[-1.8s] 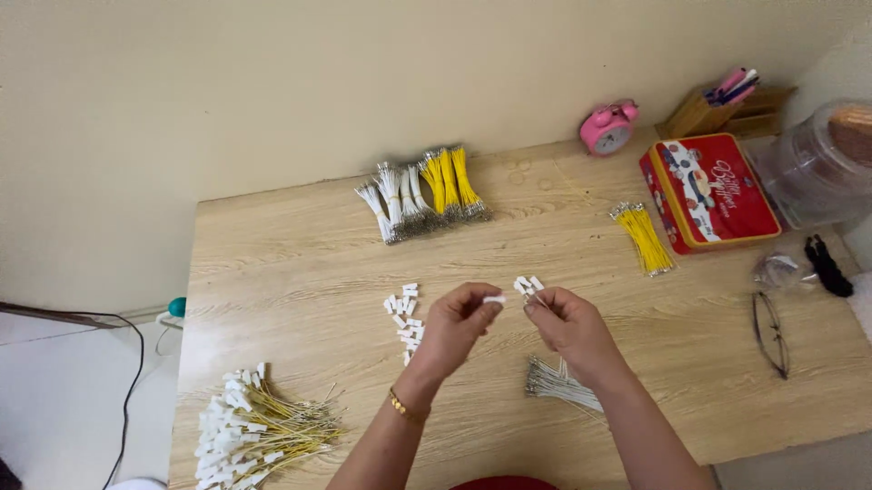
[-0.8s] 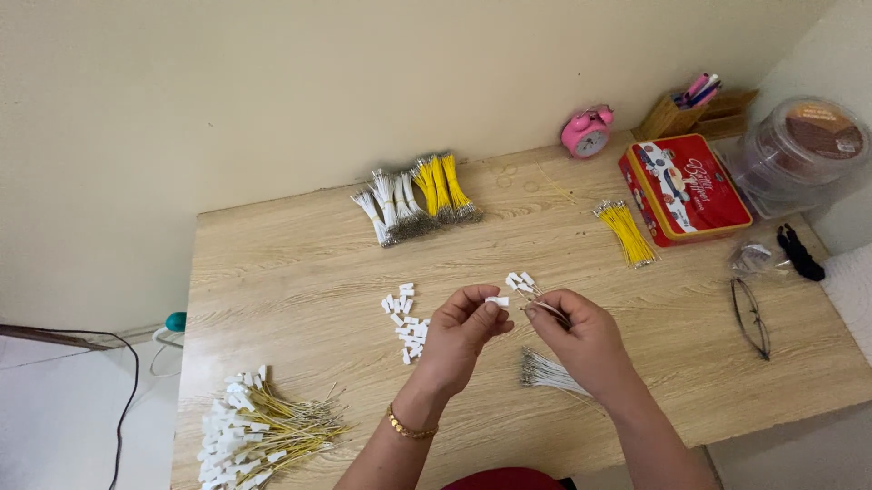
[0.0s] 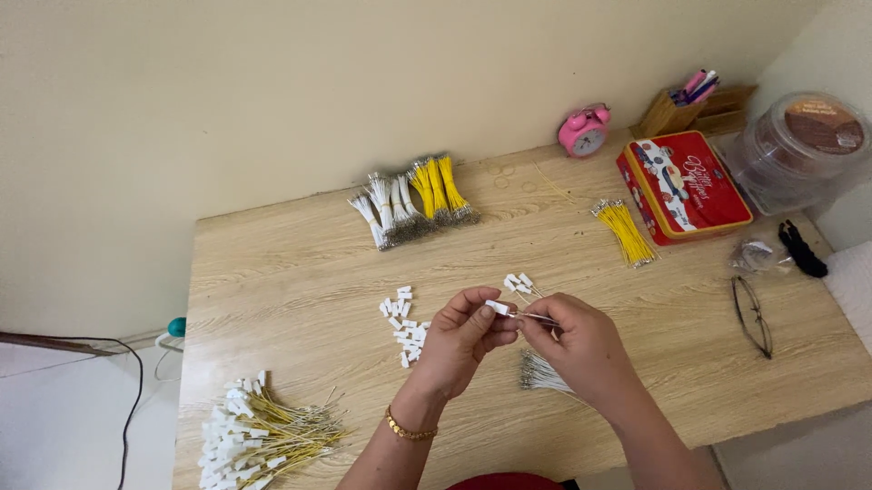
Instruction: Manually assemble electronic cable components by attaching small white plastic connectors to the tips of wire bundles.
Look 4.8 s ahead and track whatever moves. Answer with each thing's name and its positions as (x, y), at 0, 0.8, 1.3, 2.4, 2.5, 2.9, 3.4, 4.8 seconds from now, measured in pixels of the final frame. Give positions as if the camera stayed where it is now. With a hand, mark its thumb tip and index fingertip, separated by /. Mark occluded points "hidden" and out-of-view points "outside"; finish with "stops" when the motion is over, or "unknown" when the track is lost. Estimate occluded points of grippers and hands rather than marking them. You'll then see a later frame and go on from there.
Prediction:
few white wires: (540, 318) (526, 308) (516, 305) (530, 297) (531, 303) (542, 306) (538, 315) (515, 314)
white plastic connector: hidden hidden hidden (491, 294) (508, 297) (512, 304) (501, 302) (497, 314)
left hand: (488, 308)/(497, 294) (489, 306)/(495, 297) (423, 300)/(419, 284) (491, 301)/(493, 283) (499, 301)/(503, 290) (499, 300)/(508, 289) (481, 295)/(490, 294) (487, 308)/(486, 302)
right hand: (526, 328)/(525, 322) (516, 313)/(516, 319) (515, 311)/(510, 310) (518, 307)/(520, 302) (519, 312)/(519, 306) (533, 312)/(529, 304) (526, 321)/(528, 313) (505, 320)/(506, 319)

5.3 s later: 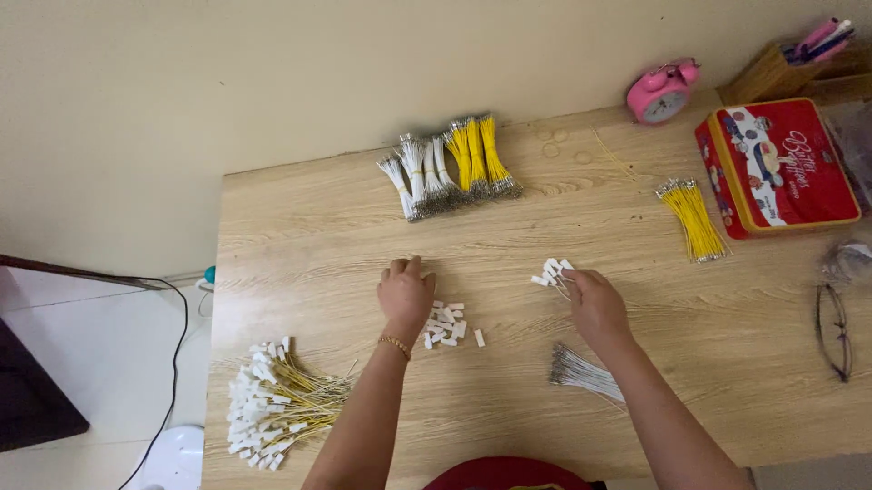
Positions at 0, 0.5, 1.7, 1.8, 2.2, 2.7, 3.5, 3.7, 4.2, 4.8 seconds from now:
few white wires: (565, 286) (561, 292) (585, 333) (584, 328) (569, 316) (544, 315) hidden hidden hidden hidden
small bunch of white wires: hidden hidden hidden hidden hidden hidden hidden (578, 363) (605, 331) (605, 327)
white plastic connector: hidden hidden (555, 314) (550, 311) (552, 308) (531, 311) hidden hidden hidden hidden
left hand: (435, 278)/(420, 262) (448, 275)/(438, 268) (538, 309)/(544, 297) (534, 307)/(538, 295) (537, 302)/(536, 290) (520, 308)/(519, 295) (483, 342)/(482, 327) (485, 341)/(481, 329) (525, 336)/(534, 330) (565, 328)/(571, 320)
right hand: (571, 288)/(562, 280) (560, 300)/(554, 296) (574, 342)/(574, 327) (574, 338)/(572, 316) (568, 322)/(567, 320) (544, 316)/(543, 315) (579, 373)/(585, 360) (578, 373)/(584, 363) (608, 344)/(601, 335) (586, 343)/(584, 340)

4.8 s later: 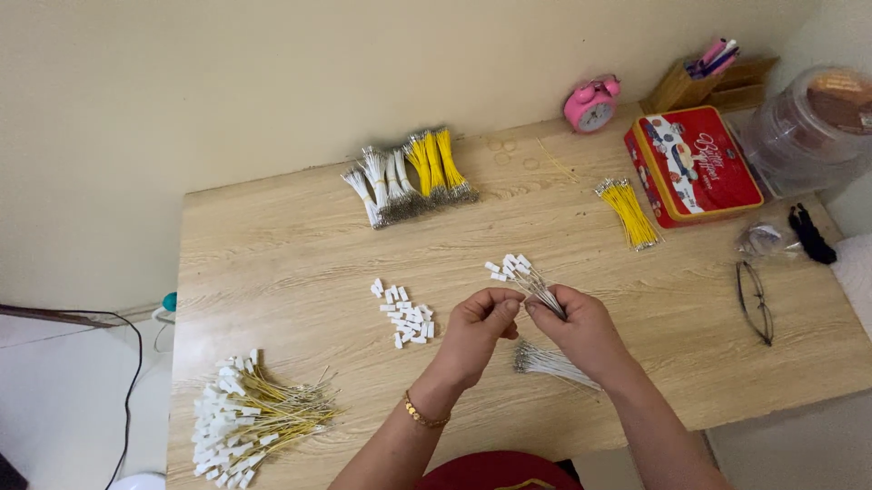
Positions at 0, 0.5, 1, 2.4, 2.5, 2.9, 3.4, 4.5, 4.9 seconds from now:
small bunch of white wires: (548, 298) (548, 296) (548, 301) (542, 303) (541, 304) (530, 312) (529, 271) (545, 291) (581, 304)
left hand: (514, 303)/(519, 297) (501, 296)/(507, 282) (496, 299)/(509, 289) (500, 304)/(509, 294) (497, 301)/(507, 292) (502, 307)/(506, 303) (421, 291)/(419, 282) (422, 290)/(422, 281) (455, 239)/(447, 216)
right hand: (533, 314)/(531, 312) (538, 309)/(537, 313) (541, 318)/(539, 314) (532, 318)/(529, 310) (529, 317)/(527, 308) (528, 322)/(528, 321) (524, 279)/(528, 287) (543, 301)/(536, 305) (568, 317)/(567, 317)

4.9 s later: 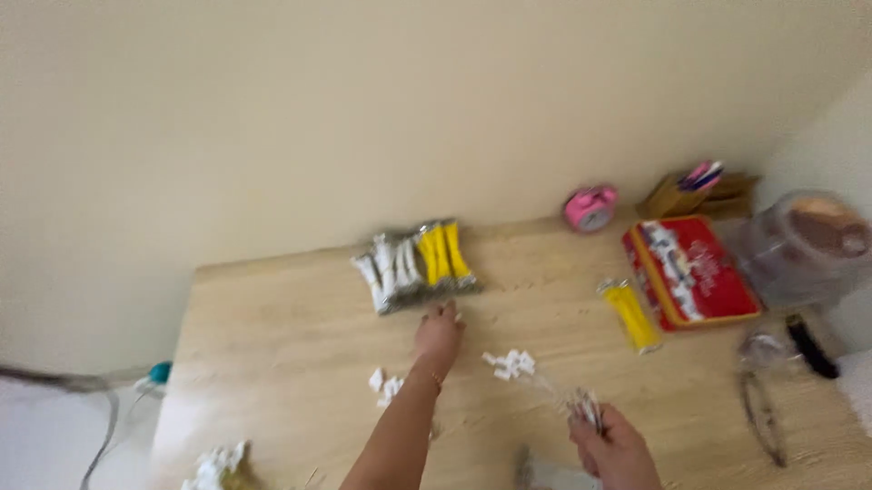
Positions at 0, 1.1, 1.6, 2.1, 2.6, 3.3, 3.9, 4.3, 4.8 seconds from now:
small bunch of white wires: (589, 411) (558, 387) (589, 453) (589, 459) (574, 412) (642, 416) (574, 407) (568, 391) (573, 414)
white plastic connector: (461, 331) (485, 380) (525, 434) (535, 451) (543, 414) (507, 380) stops
left hand: (458, 326)/(451, 302) (482, 390)/(486, 369) (508, 430)/(522, 413) (517, 446)/(532, 424) (527, 410)/(536, 400) (485, 371)/(474, 354) (431, 408)/(422, 392) (498, 393)/(506, 367) (534, 415)/(538, 407)
right hand: (576, 425)/(575, 424) (530, 404)/(526, 386) (573, 474)/(571, 452) (572, 482)/(567, 457) (575, 431)/(568, 430) (631, 421)/(633, 424) (562, 415)/(563, 415) (554, 406)/(547, 398) (554, 429)/(552, 419)

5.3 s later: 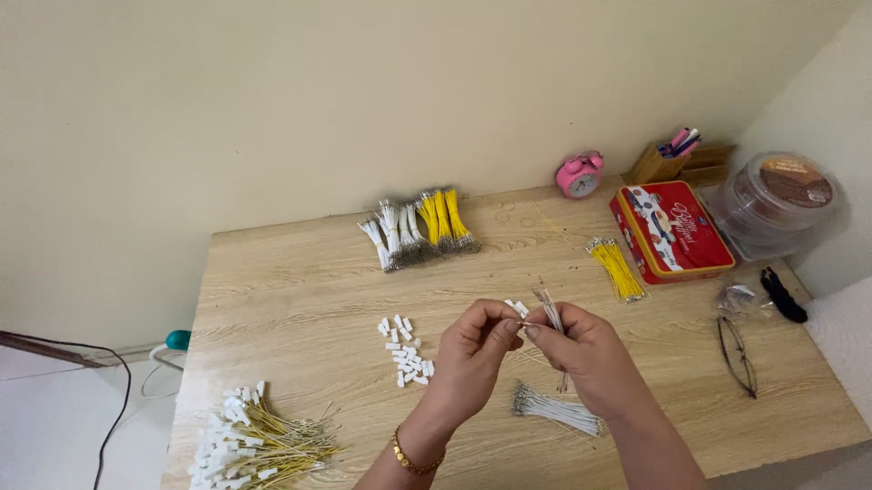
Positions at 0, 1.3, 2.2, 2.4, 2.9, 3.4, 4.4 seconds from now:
small bunch of white wires: (553, 320) (703, 385) (758, 376) (753, 376) (726, 363) (720, 377) (705, 373)
white plastic connector: hidden (652, 362) (722, 356) (727, 361) (657, 342) hidden hidden
left hand: (516, 326)/(520, 325) (640, 357)/(653, 351) (710, 343)/(721, 344) (716, 346)/(723, 349) (645, 330)/(648, 330) (528, 338)/(526, 321) (510, 394)/(508, 386)
right hand: (535, 333)/(528, 324) (681, 387)/(679, 380) (747, 388)/(745, 377) (746, 392)/(747, 378) (718, 372)/(708, 375) (707, 377)/(699, 381) (691, 375)/(683, 371)

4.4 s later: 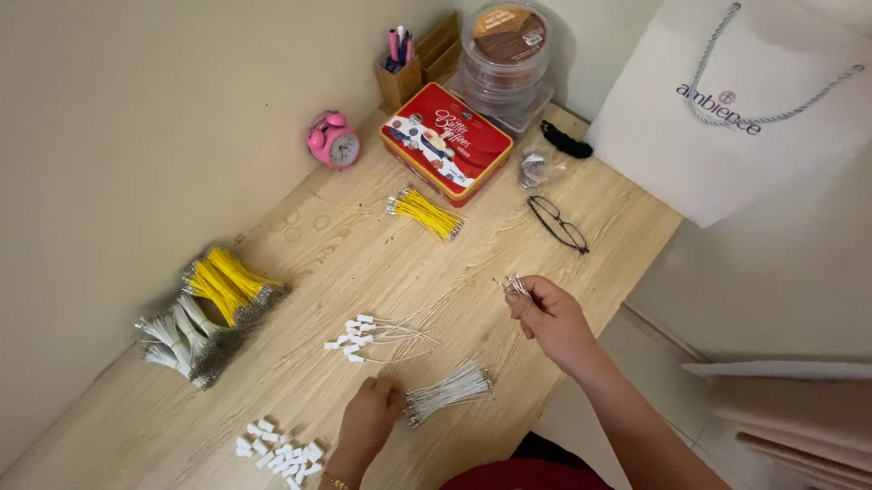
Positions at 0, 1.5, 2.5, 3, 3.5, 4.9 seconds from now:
small bunch of white wires: (520, 289) (494, 283) (492, 302) (504, 295) (504, 298) (411, 332)
left hand: (403, 404)/(398, 396) (454, 299)/(464, 300) (451, 297)/(451, 264) (340, 400)/(334, 392) (308, 440)/(311, 434) (367, 362)/(373, 346)
right hand: (511, 300)/(505, 298) (485, 295)/(479, 286) (493, 312)/(485, 317) (495, 306)/(489, 311) (493, 309)/(488, 316) (406, 351)/(411, 349)

